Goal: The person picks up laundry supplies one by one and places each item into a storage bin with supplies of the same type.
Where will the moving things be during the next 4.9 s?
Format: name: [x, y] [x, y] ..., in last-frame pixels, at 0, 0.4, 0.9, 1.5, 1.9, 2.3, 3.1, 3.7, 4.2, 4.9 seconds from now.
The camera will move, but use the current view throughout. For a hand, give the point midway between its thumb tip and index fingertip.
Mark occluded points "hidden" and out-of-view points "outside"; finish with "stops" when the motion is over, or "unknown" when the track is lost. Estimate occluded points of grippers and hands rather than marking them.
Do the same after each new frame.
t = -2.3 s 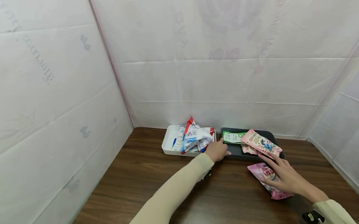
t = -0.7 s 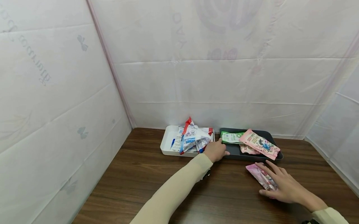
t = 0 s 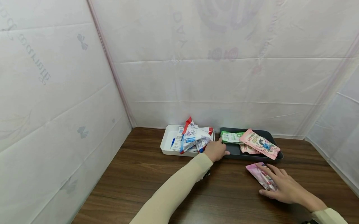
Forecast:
right hand: [254, 178] [254, 179] [254, 179] [254, 177] [254, 177] [254, 177] [254, 175] [255, 174] [257, 172] [257, 172]

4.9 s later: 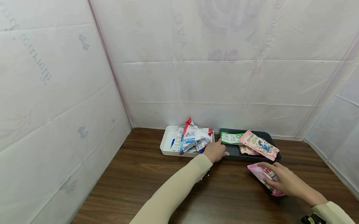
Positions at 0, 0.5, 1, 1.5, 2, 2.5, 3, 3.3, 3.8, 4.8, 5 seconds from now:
bright pink laundry detergent pouch: [269, 179] [270, 179] [269, 175] [268, 171] [264, 166] [260, 160] [255, 154] [253, 151] [251, 149] [246, 143] [246, 143]
right hand: [256, 172] [257, 172] [256, 170] [255, 166] [253, 161] [250, 155] [246, 150] [244, 148] [244, 146] [240, 141] [239, 141]

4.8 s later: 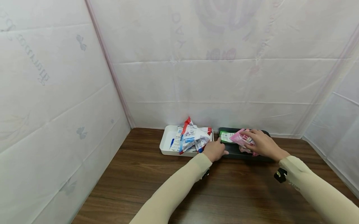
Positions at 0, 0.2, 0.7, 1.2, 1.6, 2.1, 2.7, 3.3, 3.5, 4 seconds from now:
bright pink laundry detergent pouch: [246, 142] [245, 141] [243, 141] [242, 140] [242, 139] [240, 140] [238, 141] stops

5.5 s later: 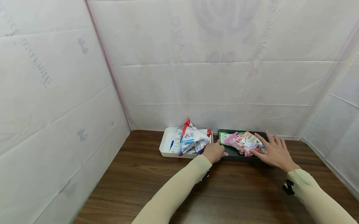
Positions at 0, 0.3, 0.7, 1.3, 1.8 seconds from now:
right hand: [250, 142] [257, 146] [264, 153] [267, 166] [268, 169]

